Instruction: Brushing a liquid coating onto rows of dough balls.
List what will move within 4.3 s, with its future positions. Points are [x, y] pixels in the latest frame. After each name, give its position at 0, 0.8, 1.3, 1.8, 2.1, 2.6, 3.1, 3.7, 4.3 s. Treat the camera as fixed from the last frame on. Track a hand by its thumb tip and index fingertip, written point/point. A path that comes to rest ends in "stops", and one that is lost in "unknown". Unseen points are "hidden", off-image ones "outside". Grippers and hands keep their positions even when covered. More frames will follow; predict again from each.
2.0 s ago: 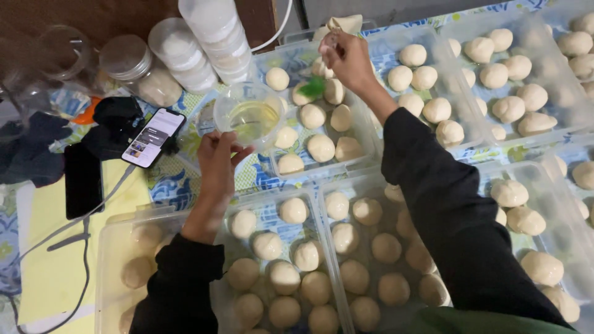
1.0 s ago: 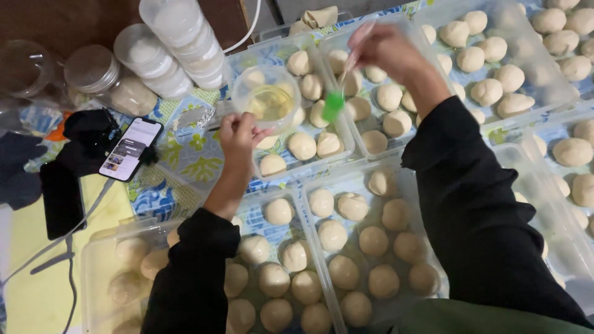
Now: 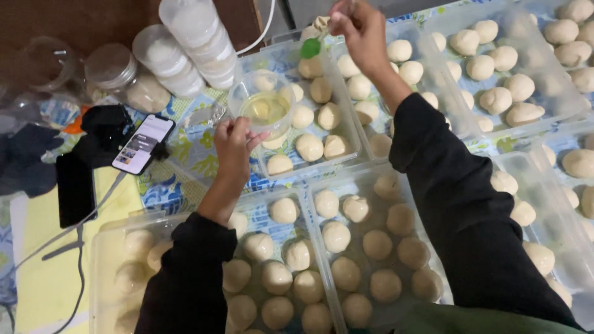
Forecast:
clear plastic cup of oil: [262, 105] [271, 109] [339, 89] [307, 110] [293, 122] [303, 111] [332, 107] [326, 110] [341, 106]
green silicone pastry brush: [320, 37] [319, 35] [363, 92] [378, 50] [378, 97] [359, 47] [398, 52] [396, 119] [406, 124]
left hand: [247, 121]/[245, 126] [257, 125]/[254, 129] [322, 108]/[314, 111] [296, 129]/[289, 133] [282, 143]/[275, 147] [290, 133]/[281, 137] [314, 123]/[306, 129] [311, 129]/[305, 134] [326, 124]/[320, 126]
right hand: [328, 20]/[330, 26] [332, 21]/[325, 20] [377, 47]/[377, 52] [393, 36]/[392, 35] [377, 46]/[376, 49] [370, 22]/[369, 26] [398, 28]/[395, 27] [392, 82]/[391, 85] [407, 95]/[404, 96]

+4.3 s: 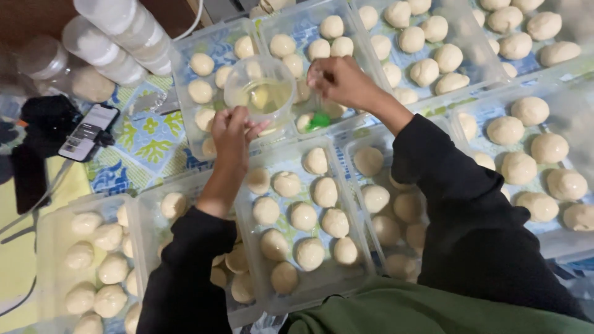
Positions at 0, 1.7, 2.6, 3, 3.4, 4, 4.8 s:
clear plastic cup of oil: [260, 91] [271, 85] [301, 72] [334, 79] [317, 79] [296, 86] [284, 99]
green silicone pastry brush: [318, 107] [339, 23] [335, 35] [374, 18] [371, 52] [361, 6] [343, 9]
left hand: [245, 109]/[242, 112] [257, 106]/[251, 109] [288, 92]/[284, 94] [318, 94]/[311, 96] [303, 97]/[295, 99] [284, 104]/[277, 107] [271, 118]/[262, 124]
right hand: [316, 78]/[314, 79] [340, 2]/[334, 5] outside outside [375, 19]/[371, 21] outside outside

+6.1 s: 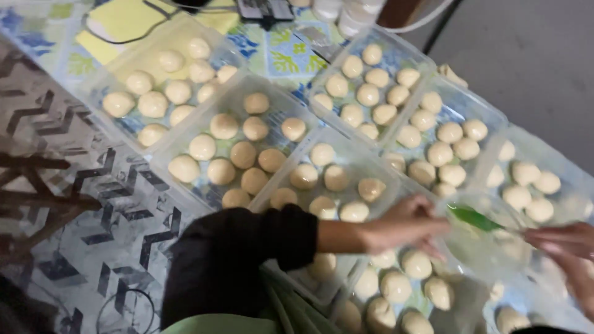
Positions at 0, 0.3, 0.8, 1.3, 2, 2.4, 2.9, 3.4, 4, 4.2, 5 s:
clear plastic cup of oil: [483, 237] [460, 240] [487, 212] [456, 205] [449, 198] [518, 195] [512, 193] [465, 173] [476, 191] [481, 194] [493, 207]
green silicone pastry brush: [497, 227] [464, 270] outside [559, 178] [557, 154] outside outside [542, 197] [554, 216] outside [580, 239]
left hand: [447, 229]/[438, 225] [432, 244]/[427, 231] [456, 218]/[451, 215] [430, 216]/[426, 213] [425, 207]/[420, 204] [489, 198]/[481, 197] [489, 201]/[480, 197] [441, 183]/[437, 179] [451, 192]/[448, 189] [457, 197]/[451, 194] [468, 210]/[461, 205]
right hand: [563, 227]/[550, 220] [481, 304]/[467, 292] outside outside/[586, 170] [575, 147]/[565, 151] outside outside [571, 180]/[563, 181] outside outside outside/[591, 226]

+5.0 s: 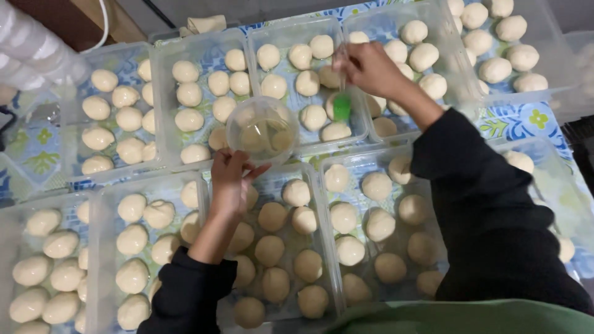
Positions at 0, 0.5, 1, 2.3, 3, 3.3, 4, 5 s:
clear plastic cup of oil: [262, 132] [263, 135] [268, 138] [268, 142] [298, 145] [323, 142] [356, 88] [321, 106]
green silicone pastry brush: [342, 91] [335, 92] [339, 53] [334, 36] [322, 113] [340, 134] [436, 15] [391, 27]
left hand: [244, 154]/[237, 154] [244, 159]/[237, 158] [247, 159]/[241, 155] [250, 166]/[243, 166] [273, 167]/[265, 167] [296, 158]/[288, 159] [339, 114]/[331, 116] [304, 127]/[299, 127]
right hand: [335, 68]/[338, 74] [329, 69]/[324, 75] [339, 26]/[340, 28] [336, 21]/[332, 18] [345, 40]/[332, 58] [334, 129]/[333, 128] outside outside/[404, 7]

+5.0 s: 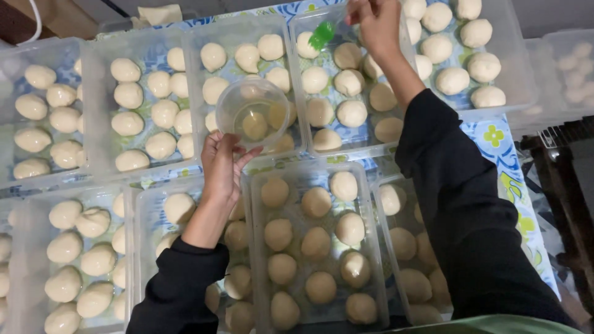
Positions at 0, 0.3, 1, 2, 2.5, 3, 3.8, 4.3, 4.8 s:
clear plastic cup of oil: [252, 114] [259, 116] [273, 106] [260, 117] [264, 122] [282, 117] [319, 119] [313, 118] [304, 126]
green silicone pastry brush: [332, 28] [333, 14] [323, 34] [355, 57] [361, 34] [342, 20] [381, 45] [383, 101] [372, 87]
left hand: [233, 137]/[229, 136] [238, 137]/[236, 137] [254, 125]/[252, 127] [241, 140]/[236, 141] [242, 144]/[239, 143] [262, 142]/[257, 142] [296, 138]/[288, 138] [290, 140]/[284, 139] [282, 147]/[276, 147]
right hand: outside/[345, 6] [341, 4]/[337, 11] outside [384, 3]/[378, 12] outside/[377, 1] outside outside [381, 59]/[374, 64] [379, 30]/[375, 37]

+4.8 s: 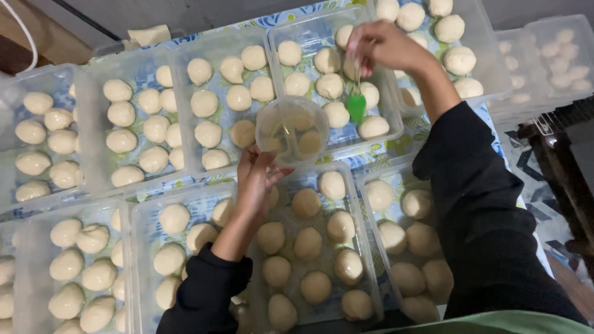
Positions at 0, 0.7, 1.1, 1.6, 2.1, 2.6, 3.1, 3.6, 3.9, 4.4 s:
clear plastic cup of oil: [292, 132] [294, 134] [287, 138] [361, 108] [347, 103] [329, 106] [332, 115] stops
green silicone pastry brush: [356, 90] [374, 102] [370, 75] [372, 91] [454, 29] [414, 74] [407, 28] outside [426, 13] [409, 5]
left hand: [272, 154]/[267, 154] [274, 155]/[268, 154] [267, 159]/[262, 159] [330, 128]/[321, 129] [328, 115]/[320, 115] [306, 122]/[300, 119] [305, 129]/[304, 127] [308, 128]/[304, 126] stops
right hand: [358, 35]/[354, 42] [362, 82]/[356, 86] [364, 29]/[362, 31] [388, 55]/[384, 67] outside/[495, 9] [441, 8]/[429, 12] outside outside outside outside

